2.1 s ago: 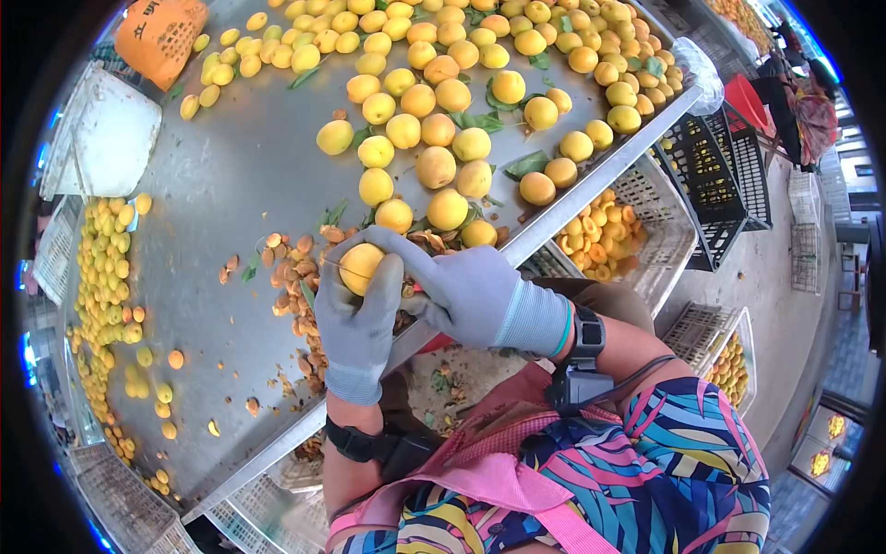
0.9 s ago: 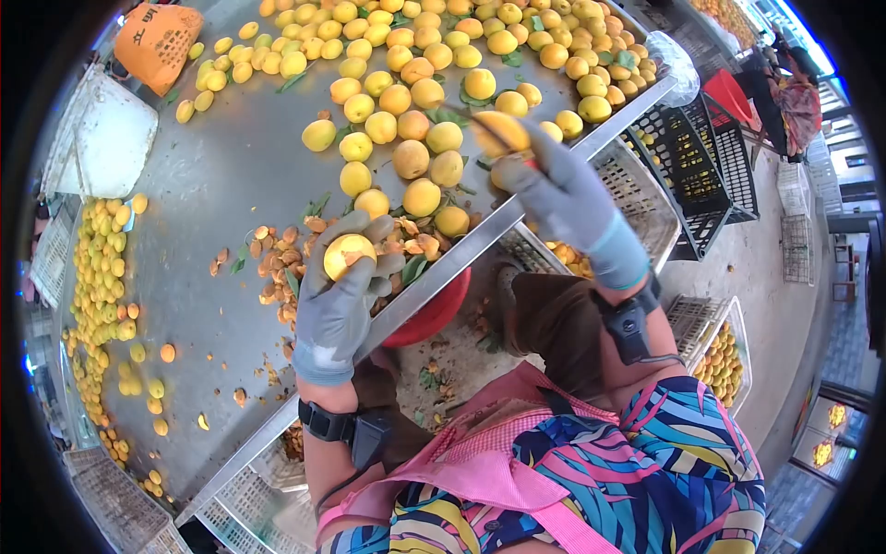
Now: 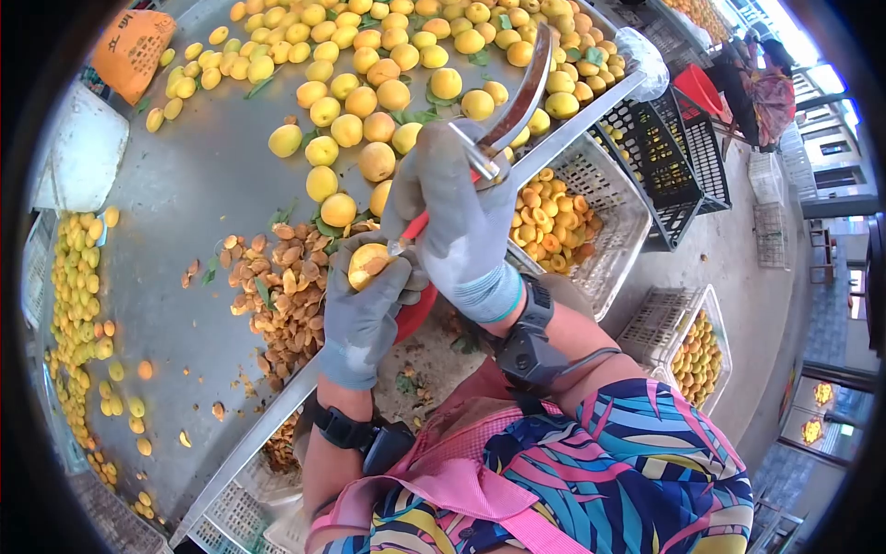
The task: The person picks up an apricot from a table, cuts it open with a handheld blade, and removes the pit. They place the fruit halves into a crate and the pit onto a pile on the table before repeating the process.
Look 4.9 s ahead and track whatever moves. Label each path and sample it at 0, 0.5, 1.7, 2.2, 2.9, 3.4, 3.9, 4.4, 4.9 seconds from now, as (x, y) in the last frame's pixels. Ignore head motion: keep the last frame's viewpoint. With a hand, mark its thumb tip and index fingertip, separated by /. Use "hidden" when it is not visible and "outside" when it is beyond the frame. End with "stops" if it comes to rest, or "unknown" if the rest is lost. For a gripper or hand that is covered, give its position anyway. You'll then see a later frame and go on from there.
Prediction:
curved knife with red handle: (478, 159) (403, 173) (400, 149) (327, 235) (485, 167) (428, 141) (369, 155) (323, 194) (329, 221)
yellow apricot: (368, 265) (351, 268) (353, 280) (298, 261) (449, 197) hidden hidden hidden hidden
orange-yellow apricot: (377, 161) (377, 161) (377, 161) (377, 161) (377, 161) (377, 161) (366, 160) (303, 221) (289, 232)
left hand: (399, 263)/(384, 237) (383, 266)/(371, 241) (324, 239)/(367, 232) (260, 258)/(297, 230) (266, 250)/(313, 216) (269, 244)/(308, 222) (269, 235)/(303, 219) (282, 235)/(289, 206) (262, 240)/(291, 205)
right hand: (421, 135)/(411, 143) (340, 191)/(340, 180) (354, 187)/(340, 200) (313, 261)/(315, 227) (463, 199)/(459, 185) (413, 175)/(419, 157) (362, 176)/(376, 145) (300, 203)/(306, 212) (325, 247)/(325, 213)

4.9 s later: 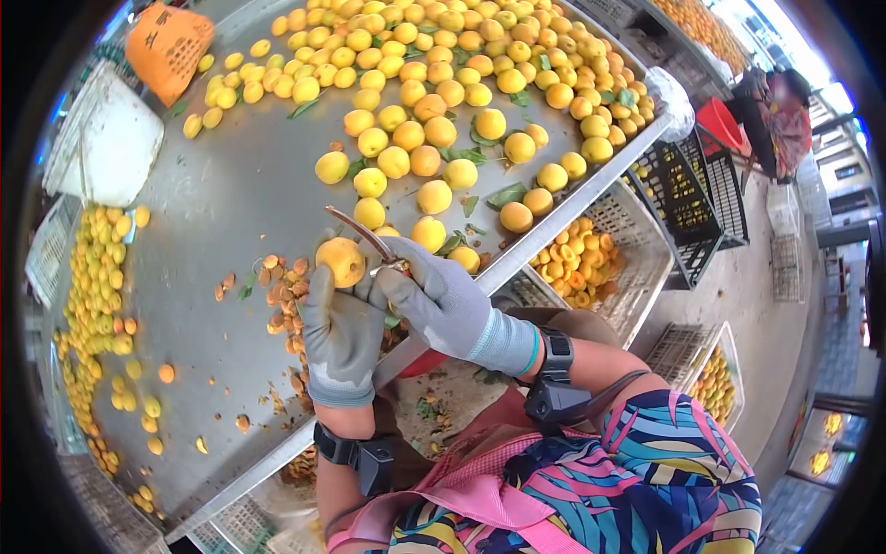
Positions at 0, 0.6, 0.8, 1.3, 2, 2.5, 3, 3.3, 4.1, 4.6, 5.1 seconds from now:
curved knife with red handle: (388, 259) (393, 257) (387, 263) (384, 262) (390, 275) (382, 276) (385, 269) (379, 271) (395, 280) (395, 284) (392, 290)
orange-yellow apricot: (341, 262) (367, 273) (364, 275) (350, 272) (347, 267) (351, 271) (356, 263) (351, 269) (366, 279) stops
left hand: (317, 269)/(345, 237) (349, 285)/(376, 247) (349, 289)/(368, 253) (337, 283)/(344, 248) (324, 279)/(349, 239) (335, 280)/(345, 242) (345, 272)/(360, 246) (358, 272)/(346, 244) (364, 288)/(361, 255) (370, 289)/(364, 252) (387, 288)/(366, 258)
right hand: (384, 284)/(382, 249) (394, 285)/(388, 227) (387, 287)/(383, 227) (394, 234)/(379, 299) (399, 302)/(388, 242) (396, 308)/(385, 237) (393, 295)/(387, 219) (395, 296)/(379, 227) (405, 309)/(391, 237) (401, 314)/(392, 240) (400, 318)/(389, 245)

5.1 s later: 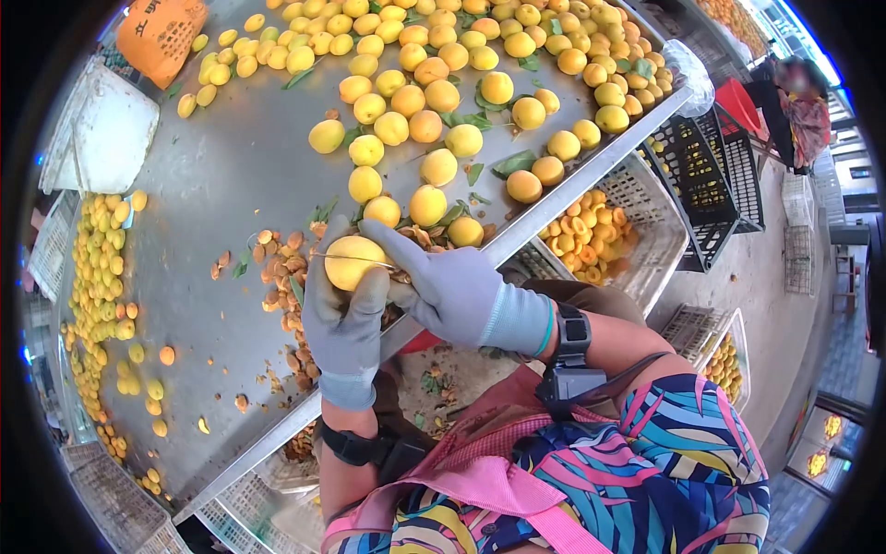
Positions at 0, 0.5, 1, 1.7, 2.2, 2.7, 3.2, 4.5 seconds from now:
curved knife with red handle: (385, 266) (385, 264) (394, 270) (398, 295) (429, 304) (399, 289) (400, 282) (387, 312)
orange-yellow apricot: (354, 262) (354, 257) (362, 262) (357, 283) (378, 298) (365, 276) (364, 269) (378, 306)
left hand: (375, 265)/(356, 232) (363, 264)/(346, 233) (375, 269)/(349, 228) (388, 279)/(362, 265) (414, 296)/(397, 284) (394, 286)/(361, 241) (386, 276)/(356, 235) (417, 305)/(389, 271)
right hand: (393, 296)/(381, 217) (387, 294)/(380, 211) (396, 298)/(388, 218) (402, 327)/(378, 236) (433, 320)/(385, 252) (410, 317)/(382, 223) (412, 304)/(384, 224) (399, 339)/(350, 275)

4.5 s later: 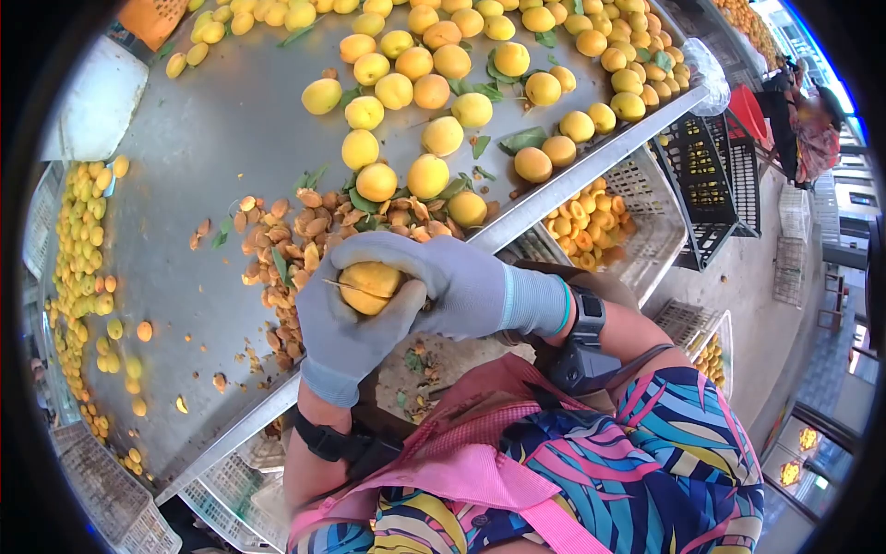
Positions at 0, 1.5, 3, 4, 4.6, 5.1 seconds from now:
curved knife with red handle: (381, 295) (404, 266) (372, 322) (404, 269) (638, 130) (602, 135)
orange-yellow apricot: (370, 287) (386, 250) (395, 310) (352, 259) (375, 263) (384, 268)
left hand: (413, 287)/(384, 248) (414, 265)/(383, 229) (429, 312)/(419, 266) (363, 261)/(364, 233) (315, 268)/(379, 214) (313, 239)/(394, 208)
right hand: (392, 325)/(340, 251) (404, 302)/(377, 189) (426, 332)/(367, 296) (425, 298)/(389, 212) (603, 90)/(533, 110) (518, 103)/(464, 127)

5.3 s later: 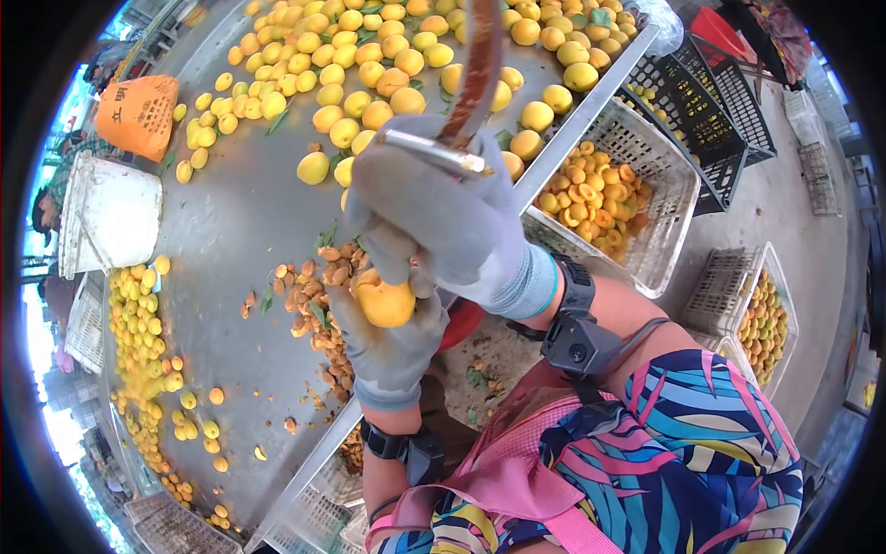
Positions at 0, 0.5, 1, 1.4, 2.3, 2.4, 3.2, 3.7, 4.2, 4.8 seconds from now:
curved knife with red handle: (450, 141) (418, 165) (363, 193) (371, 278) (334, 346) (339, 356) (439, 134) (385, 185) (373, 205) (379, 216)
orange-yellow apricot: (385, 298) (395, 319) (395, 305) (400, 336) hidden hidden (407, 301) (404, 301) (399, 311) (413, 314)
left hand: (323, 292)/(390, 246) (407, 313)/(393, 271) (397, 286)/(389, 254) (414, 295)/(386, 266) (382, 277)/(381, 247) (386, 278)/(382, 247) (388, 276)/(403, 250) (408, 293)/(398, 257) (399, 291)/(399, 269) (417, 306)/(414, 276)
right hand: (367, 170)/(354, 178) (340, 231)/(330, 224) (316, 228)/(337, 250) (326, 320)/(327, 291) (329, 358)/(314, 321) (334, 366)/(325, 337) (381, 131)/(387, 215) (339, 225)/(329, 223) (329, 253)/(316, 243) (380, 274)/(366, 278)

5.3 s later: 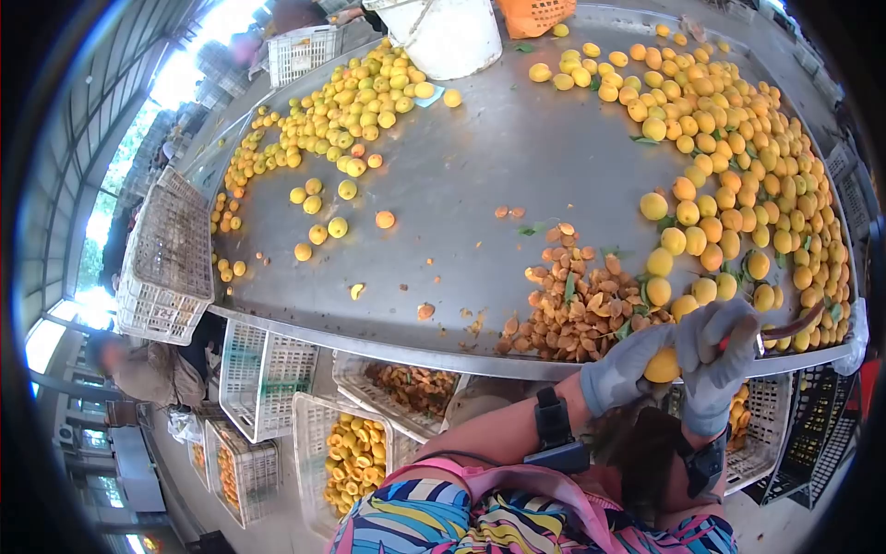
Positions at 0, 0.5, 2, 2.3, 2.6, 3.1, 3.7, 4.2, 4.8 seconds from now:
curved knife with red handle: (759, 335) (661, 373) (712, 295) (699, 294) (702, 284) (782, 304) (793, 327) (764, 306) (775, 308)
orange-yellow apricot: (662, 364) hidden (644, 282) (645, 288) (646, 289) (648, 318) (660, 346) (659, 352) (665, 376)
left hand: (677, 346)/(689, 350) (669, 389)/(670, 362) (658, 301)/(646, 250) (659, 314)/(651, 256) (652, 301)/(650, 260) (654, 347)/(664, 305) (665, 370)/(678, 327) (668, 379)/(681, 331) (670, 347)/(677, 350)
right hand: (756, 327)/(714, 340) (620, 383)/(635, 355) (700, 287)/(687, 272) (688, 285)/(664, 287) (696, 277)/(678, 269) (773, 287)/(749, 292) (792, 304)/(753, 326) (753, 293)/(727, 308) (771, 290)/(734, 323)

